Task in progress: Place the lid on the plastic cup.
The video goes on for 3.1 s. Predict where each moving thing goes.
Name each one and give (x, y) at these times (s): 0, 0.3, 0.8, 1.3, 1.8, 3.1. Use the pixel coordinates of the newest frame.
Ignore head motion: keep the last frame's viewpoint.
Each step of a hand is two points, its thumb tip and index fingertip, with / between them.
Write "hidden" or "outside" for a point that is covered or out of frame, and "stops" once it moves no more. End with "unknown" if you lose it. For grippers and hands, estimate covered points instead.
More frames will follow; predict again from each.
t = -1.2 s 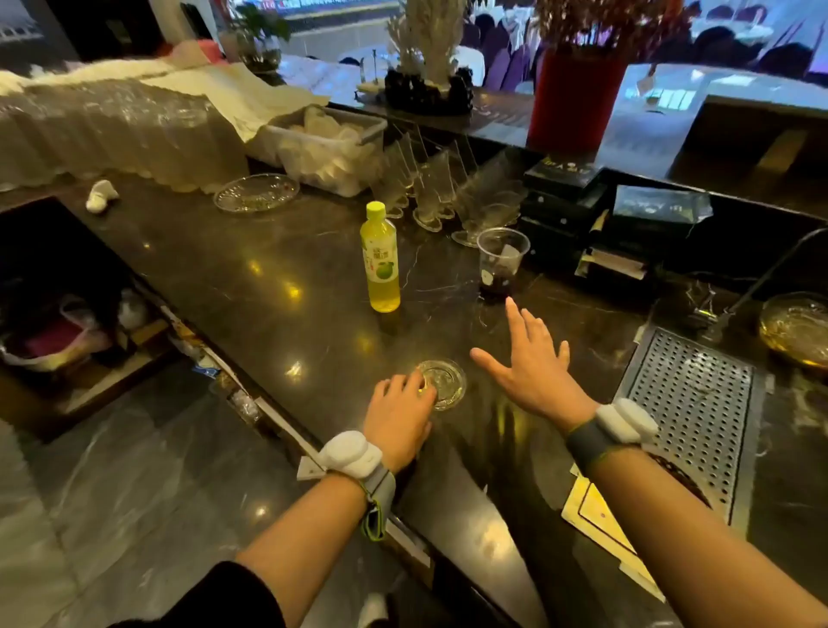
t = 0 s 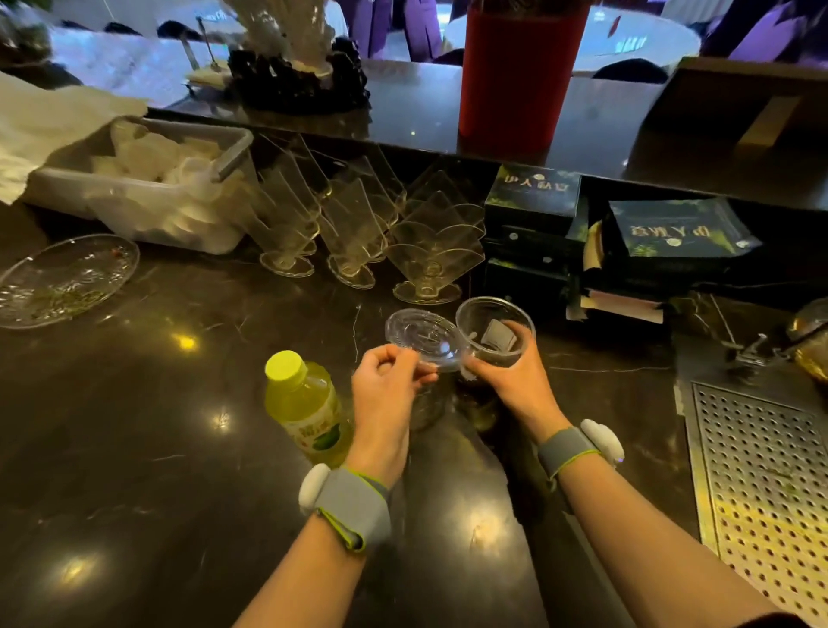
clear plastic cup lid: (426, 338) (445, 384) (457, 467) (462, 471) (460, 473) (471, 465)
clear plastic cup with dark drink: (492, 339) (475, 398) (458, 494) (460, 520) (460, 524) (460, 508)
left hand: (414, 352)/(415, 345) (422, 409)/(426, 409) (420, 475)/(420, 471) (426, 482)/(428, 477) (420, 466)/(416, 463) (331, 458)/(284, 414)
right hand: (461, 363)/(499, 322) (447, 430)/(482, 366) (432, 525)/(459, 435) (484, 412)/(462, 403) (485, 427)/(459, 423) (466, 555)/(471, 469)

